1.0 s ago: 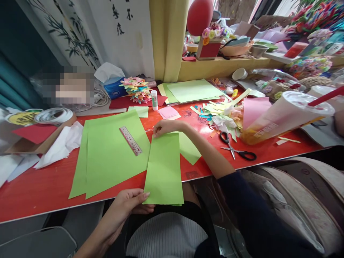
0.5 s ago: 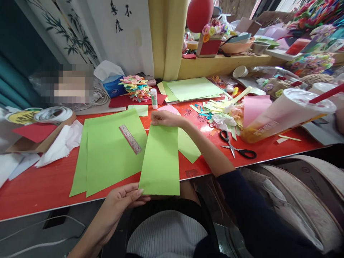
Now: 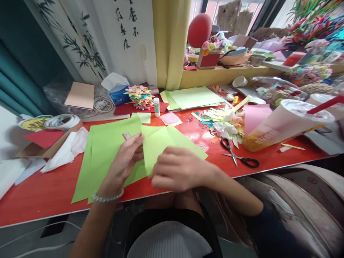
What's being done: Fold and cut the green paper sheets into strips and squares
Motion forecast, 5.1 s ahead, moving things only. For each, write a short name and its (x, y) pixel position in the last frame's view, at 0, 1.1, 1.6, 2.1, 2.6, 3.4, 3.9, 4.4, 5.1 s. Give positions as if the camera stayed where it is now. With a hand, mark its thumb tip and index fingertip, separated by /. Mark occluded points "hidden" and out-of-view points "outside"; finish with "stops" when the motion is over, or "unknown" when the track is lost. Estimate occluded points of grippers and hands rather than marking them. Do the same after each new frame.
creased green paper sheet: (160, 143) (165, 156) (165, 157) (158, 158) (162, 152) (170, 158) (185, 155) (182, 156) (180, 159)
patterned pink ruler: (127, 136) (127, 136) (127, 136) (127, 136) (127, 136) (132, 145) (134, 148) (150, 135) (169, 152)
left hand: (145, 137)/(147, 134) (154, 127)/(152, 127) (155, 128)/(153, 127) (145, 124)/(146, 129) (142, 130)/(146, 121) (132, 133)/(129, 139) (134, 140)/(126, 136) (148, 116)/(144, 115) (168, 146)/(169, 135)
right hand: (155, 173)/(159, 178) (165, 120)/(167, 127) (166, 123)/(167, 128) (164, 126)/(165, 132) (162, 130)/(168, 136) (176, 124)/(187, 127) (190, 128)/(196, 132) (190, 130)/(192, 132) (186, 133)/(195, 134)

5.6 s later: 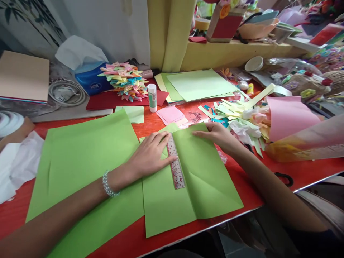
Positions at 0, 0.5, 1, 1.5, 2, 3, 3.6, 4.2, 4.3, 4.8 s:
creased green paper sheet: (189, 179) (189, 181) (189, 181) (189, 180) (189, 181) (190, 183) (190, 188) (192, 178) stops
patterned pink ruler: (175, 163) (174, 162) (174, 162) (175, 162) (176, 162) (176, 163) (176, 167) (178, 167) (179, 169) (186, 187)
left hand: (177, 158)/(171, 134) (178, 158)/(172, 134) (178, 159)/(172, 134) (179, 159)/(172, 134) (180, 160)/(171, 134) (180, 161)/(172, 134) (177, 159)/(171, 135) (179, 167)/(172, 140) (180, 175)/(172, 144) (191, 204)/(178, 158)
right hand: (192, 134)/(191, 134) (200, 138)/(185, 135) (200, 142)/(182, 136) (201, 144)/(182, 138) (201, 142)/(182, 139) (199, 146)/(181, 146) (199, 159)/(179, 163) (199, 142)/(206, 145) (199, 141)/(203, 145) (199, 141)/(202, 145)

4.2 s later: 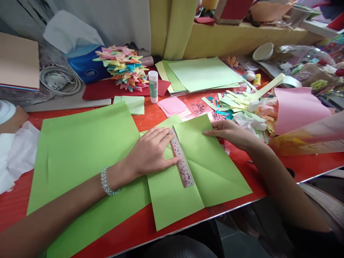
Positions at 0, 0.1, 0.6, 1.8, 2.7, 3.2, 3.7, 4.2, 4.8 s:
creased green paper sheet: (195, 170) (194, 170) (193, 167) (185, 179) (215, 210) (242, 238) (218, 169) (218, 162) (182, 170)
green paper half-sheet: hidden hidden hidden hidden (169, 197) (172, 206) (181, 221) stops
patterned pink ruler: (181, 159) (183, 162) (190, 180) (197, 205) (191, 181) (190, 176) (208, 223) hidden (106, 184)
left hand: (181, 160)/(174, 132) (183, 167)/(175, 136) (194, 195)/(181, 150) (178, 171)/(187, 156) (190, 194)/(180, 150) (188, 171)/(176, 145) (183, 149)/(172, 135) (183, 145)/(174, 139) (139, 121)/(138, 122)
right hand: (203, 134)/(209, 138) (203, 133)/(207, 137) (204, 133)/(206, 137) (224, 175)/(201, 165) unknown

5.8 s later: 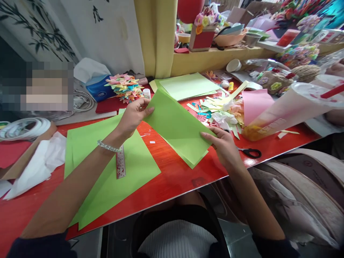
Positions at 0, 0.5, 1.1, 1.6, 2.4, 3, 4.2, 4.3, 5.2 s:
creased green paper sheet: (177, 125) (190, 131) (188, 138) (181, 142) (190, 136) (183, 143) (188, 130) (188, 130) (182, 133)
green paper half-sheet: (185, 147) (191, 134) (185, 146) hidden hidden hidden hidden hidden hidden
left hand: (157, 108)/(155, 106) (165, 125)/(165, 120) (168, 121)/(171, 120) (167, 128)/(160, 126) (164, 133)/(163, 127) (163, 134)/(163, 138) (166, 135)/(165, 131) (165, 134)/(166, 132) (157, 126)/(159, 116)
right hand: (202, 133)/(200, 130) (210, 135)/(211, 127) (207, 144)/(212, 131) (204, 151)/(203, 139) (213, 140)/(216, 131) (227, 132)/(210, 128) (207, 139)/(206, 125) (207, 139)/(204, 127) (210, 137)/(205, 132)

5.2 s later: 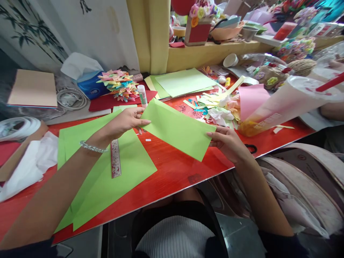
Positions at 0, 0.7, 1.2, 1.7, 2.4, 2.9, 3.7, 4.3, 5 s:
creased green paper sheet: (177, 130) (169, 145) (167, 140) (171, 114) (172, 118) (173, 141) (172, 122) (174, 122) (168, 132)
left hand: (152, 123)/(154, 113) (149, 122)/(149, 118) (147, 119)/(147, 110) (160, 120)/(157, 108) unknown
right hand: (206, 133)/(201, 128) (176, 144)/(175, 146) (178, 143)/(173, 140) (183, 130)/(180, 128) (183, 131)/(182, 127) (181, 135)/(178, 133) (199, 128)/(195, 118) (196, 127)/(194, 115) (193, 132)/(186, 122)

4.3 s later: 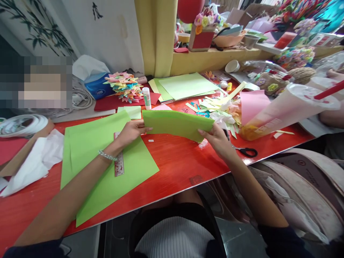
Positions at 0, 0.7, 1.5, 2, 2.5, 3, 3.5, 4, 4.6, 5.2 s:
creased green paper sheet: (177, 124) (171, 133) (169, 125) (159, 118) (158, 122) (156, 120) (142, 103) (136, 90) (135, 86) (134, 86)
black-handled scissors: (242, 150) (242, 150) (242, 150) (242, 150) (219, 154) (210, 150) (183, 149) (170, 155) stops
left hand: (154, 129)/(155, 126) (144, 120)/(145, 119) (169, 130)/(164, 130) (165, 128)/(162, 127) (163, 130)/(161, 128) (161, 129)/(159, 126) (154, 119)/(148, 120) (154, 115)/(152, 113) stops
right hand: (199, 130)/(197, 117) (196, 133)/(189, 124) (177, 134)/(175, 136) (239, 147)/(228, 139) (225, 163)/(214, 153) (215, 156)/(208, 145) (193, 155)/(183, 148) (186, 163)/(172, 149) (185, 161)/(176, 153) (181, 161)/(179, 156)

